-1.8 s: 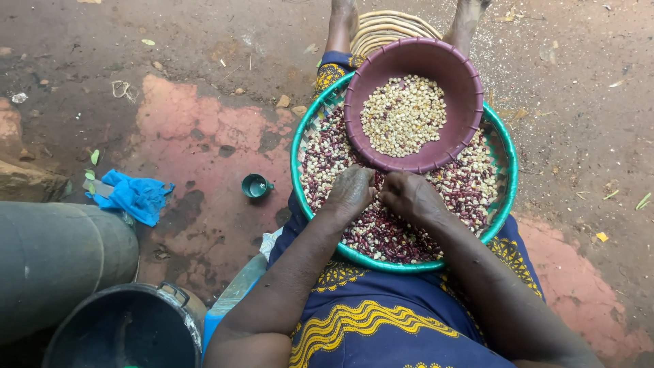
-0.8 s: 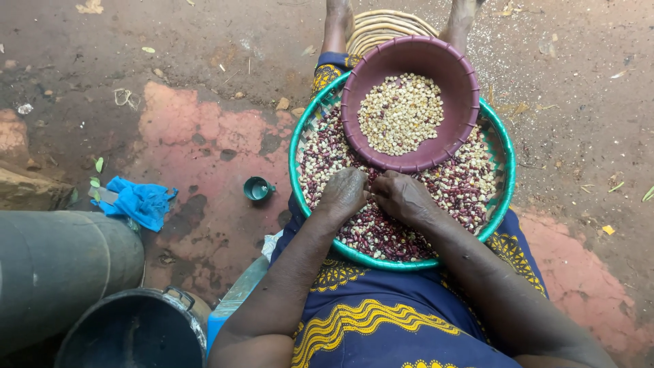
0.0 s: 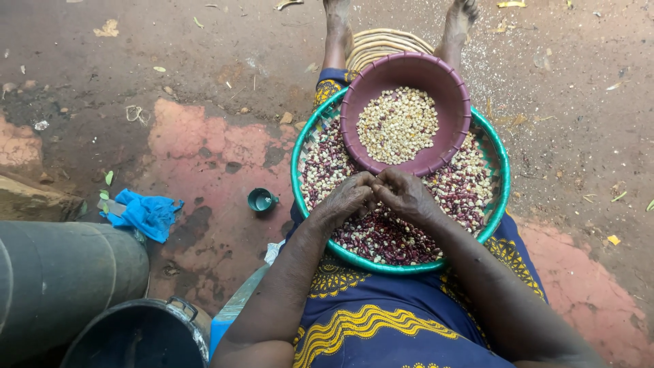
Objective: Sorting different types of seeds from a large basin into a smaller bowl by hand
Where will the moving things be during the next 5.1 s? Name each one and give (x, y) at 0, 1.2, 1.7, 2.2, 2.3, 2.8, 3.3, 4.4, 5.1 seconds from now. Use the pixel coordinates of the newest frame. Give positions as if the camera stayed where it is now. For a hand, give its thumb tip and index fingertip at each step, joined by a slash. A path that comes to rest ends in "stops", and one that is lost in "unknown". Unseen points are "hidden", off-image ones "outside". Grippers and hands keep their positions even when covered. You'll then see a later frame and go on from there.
left hand: (371, 195)/(380, 191) (318, 152)/(329, 161) (323, 150)/(334, 160) stops
right hand: (376, 193)/(374, 192) (372, 252)/(363, 249) (419, 206)/(410, 197) (391, 234)/(389, 231) (394, 234)/(393, 230) (403, 221)/(400, 206) (410, 213)/(408, 209) (398, 216)/(395, 212) (397, 219)/(398, 214)

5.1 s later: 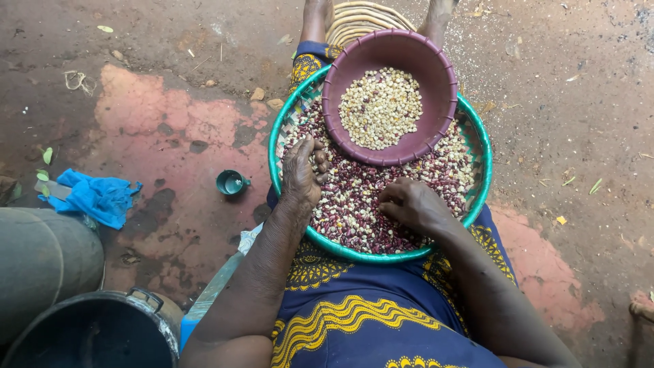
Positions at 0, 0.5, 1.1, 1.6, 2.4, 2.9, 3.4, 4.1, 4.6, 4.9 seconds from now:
right hand: (382, 208)/(383, 202) (384, 209)/(380, 206) (381, 206)/(384, 203) (372, 223)/(373, 215) (366, 237)/(369, 230) (366, 235)/(369, 230) (366, 221)/(361, 216) (370, 208)/(364, 212) (351, 229)/(348, 221) (356, 216)/(356, 218)

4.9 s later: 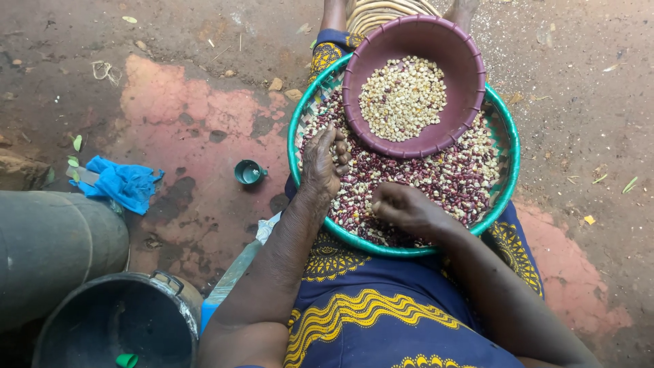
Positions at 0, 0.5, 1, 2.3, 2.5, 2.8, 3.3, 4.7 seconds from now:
handful of pale maize kernels: (334, 152) (334, 152) (335, 154) (409, 174) (398, 178) (375, 166) (364, 163) hidden
left hand: (333, 125)/(342, 136) (333, 124)/(342, 136) (334, 125)/(343, 136) (392, 145)/(404, 156) (395, 148)/(414, 156) (366, 135)/(381, 146) (359, 134)/(372, 145) (413, 185)/(413, 181)
right hand: (375, 209)/(375, 211) (368, 218)/(372, 205) (387, 183)/(382, 187) (442, 140)/(424, 149) (443, 156)/(403, 155) (404, 201)/(428, 186) (442, 203)/(436, 204) (422, 195)/(425, 191)

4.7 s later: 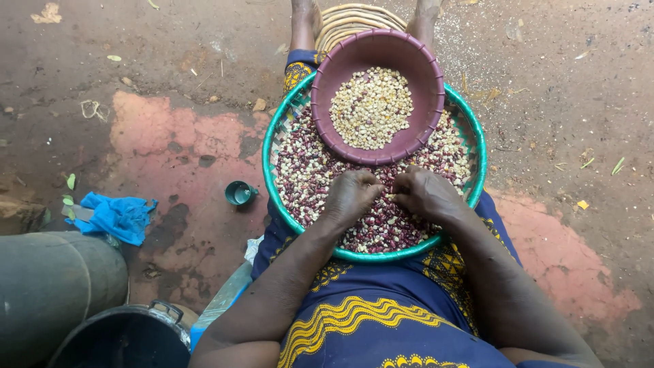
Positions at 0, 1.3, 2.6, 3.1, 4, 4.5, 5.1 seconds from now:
left hand: (386, 191)/(386, 188) (392, 202)/(395, 200) (389, 195)/(392, 196) (361, 160)/(361, 169) (358, 186)/(359, 179) (364, 186)/(364, 183) (366, 179)/(369, 179)
right hand: (395, 200)/(398, 196) (402, 187)/(403, 182) (414, 188)/(414, 187) (406, 202)/(409, 198) (367, 190)/(368, 183) (382, 196)/(385, 192) (380, 181)/(375, 175)

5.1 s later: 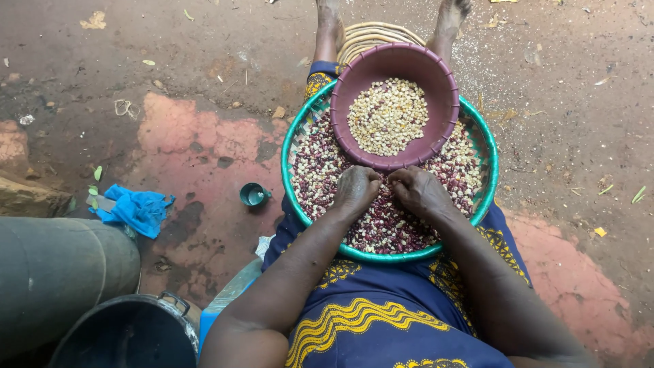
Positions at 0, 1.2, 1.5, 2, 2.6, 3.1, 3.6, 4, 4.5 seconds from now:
left hand: (379, 183)/(382, 183) (371, 175)/(368, 179) (367, 189)/(370, 187) (371, 188)/(368, 190) (369, 193)/(370, 192) (368, 195)/(372, 196) (367, 180)/(367, 186) (365, 213)/(364, 209) (369, 213)/(371, 216)
right hand: (393, 184)/(388, 179) (381, 190)/(383, 186) (378, 186)/(382, 184) (397, 174)/(391, 170) (378, 193)/(378, 187) (384, 181)/(385, 180) (372, 218)/(376, 212) (382, 201)/(386, 198) (376, 213)/(380, 208)

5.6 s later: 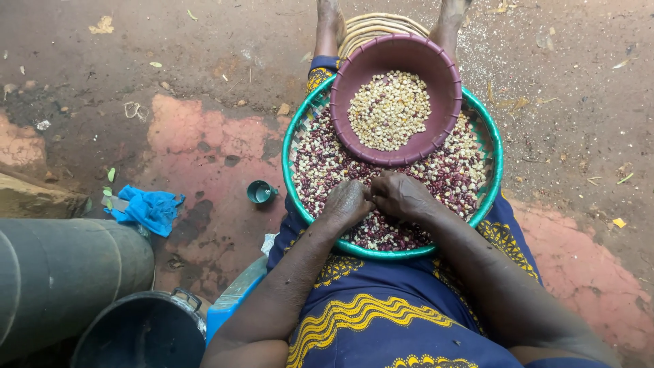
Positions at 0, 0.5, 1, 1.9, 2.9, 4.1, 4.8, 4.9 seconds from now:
handful of pale maize kernels: hidden (362, 196) (329, 178) stops
left hand: (370, 202)/(372, 204) (365, 165)/(380, 179) (324, 150)/(336, 159) stops
right hand: (374, 202)/(377, 196) (385, 176)/(372, 157) (361, 231)/(359, 204) (402, 191)/(394, 185) (384, 198)/(384, 191) (382, 185)/(378, 184) (386, 188)/(377, 185) (374, 203)/(374, 201)

